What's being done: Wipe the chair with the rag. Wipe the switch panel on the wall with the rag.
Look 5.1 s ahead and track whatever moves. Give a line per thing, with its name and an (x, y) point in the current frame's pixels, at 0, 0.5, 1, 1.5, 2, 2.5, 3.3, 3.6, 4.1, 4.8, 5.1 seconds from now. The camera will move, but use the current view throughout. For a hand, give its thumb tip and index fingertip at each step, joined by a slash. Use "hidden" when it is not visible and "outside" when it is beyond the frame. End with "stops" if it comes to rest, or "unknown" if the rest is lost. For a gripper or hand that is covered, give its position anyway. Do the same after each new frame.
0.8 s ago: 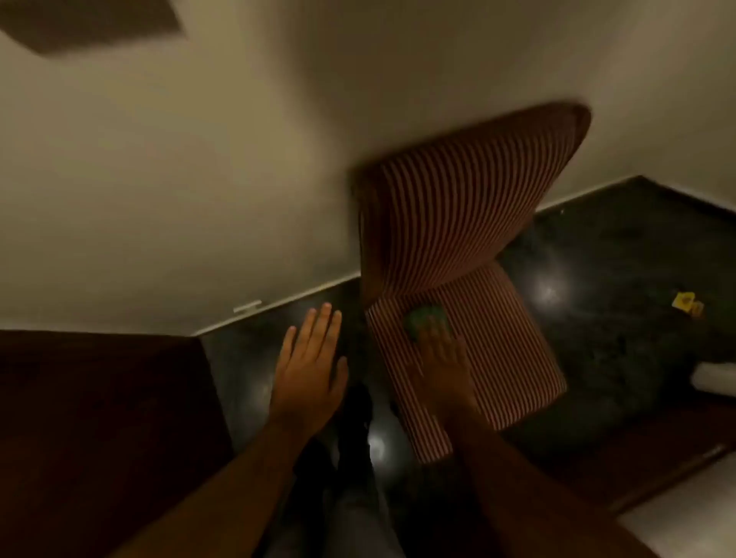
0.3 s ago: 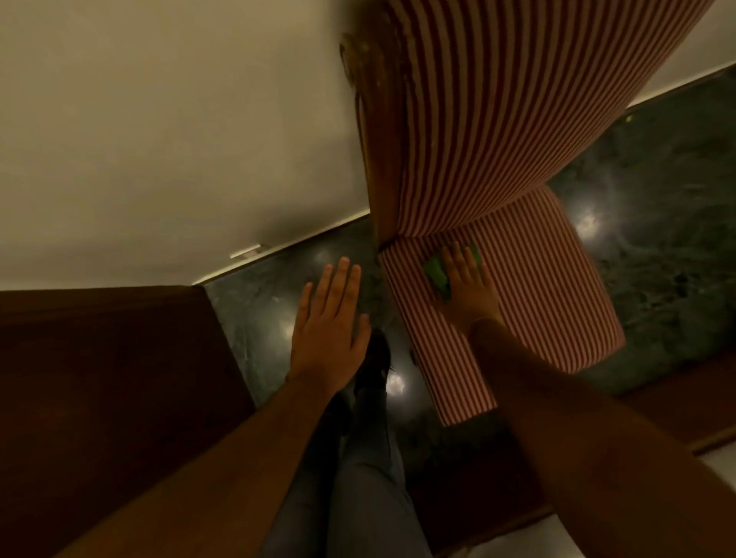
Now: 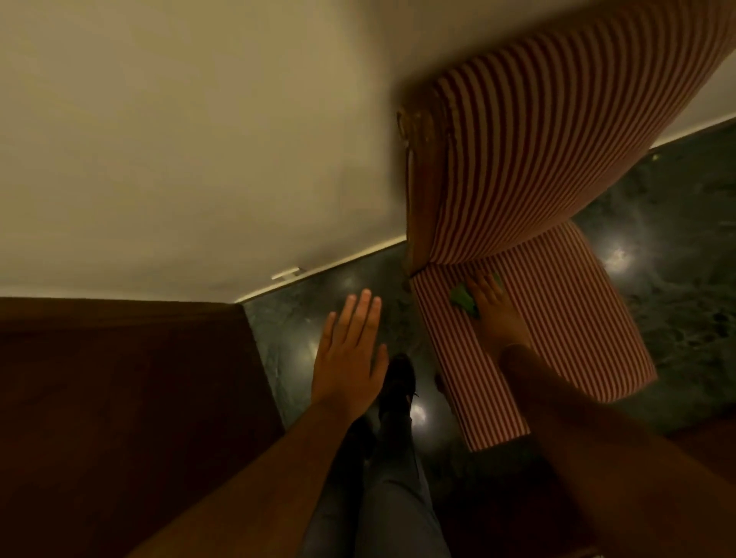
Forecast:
green rag: (471, 296) (309, 205) hidden hidden hidden hidden hidden hidden hidden hidden hidden
left hand: (381, 341)/(371, 295) (158, 301)/(86, 209) unknown
right hand: (480, 312)/(472, 275) (341, 263)/(296, 145) unknown

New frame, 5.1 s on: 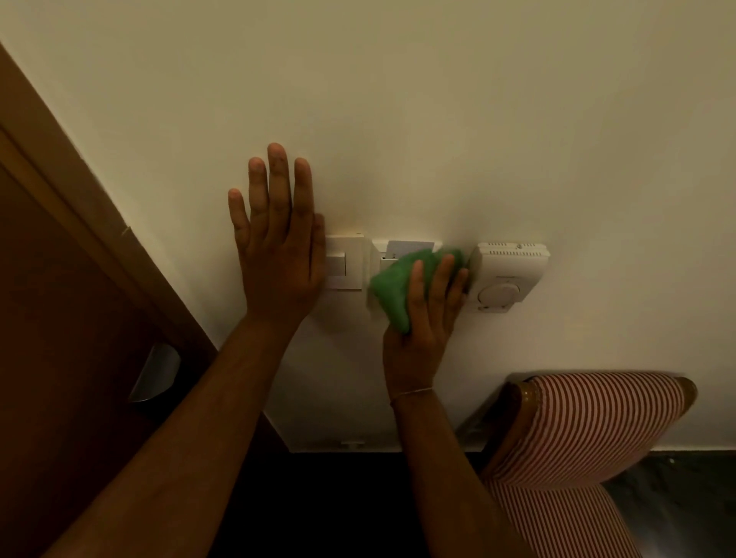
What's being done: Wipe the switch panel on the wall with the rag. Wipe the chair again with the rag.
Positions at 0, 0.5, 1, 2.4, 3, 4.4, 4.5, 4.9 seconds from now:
green rag: (409, 285) (371, 282) (380, 288) (408, 311) (380, 292) (590, 402) (587, 444) (554, 510)
left hand: (306, 211)/(280, 159) (309, 213)/(281, 159) (309, 213)/(282, 158) (309, 213)/(283, 162) (308, 215)/(282, 159) (488, 442)/(473, 391) (493, 465)/(478, 415) (488, 509)/(474, 466)
right hand: (407, 290)/(425, 262) (361, 290)/(364, 257) (365, 298)/(380, 257) (399, 317)/(410, 284) (370, 292)/(383, 261) (586, 424)/(604, 381) (586, 463)/(595, 422) (559, 536)/(554, 492)

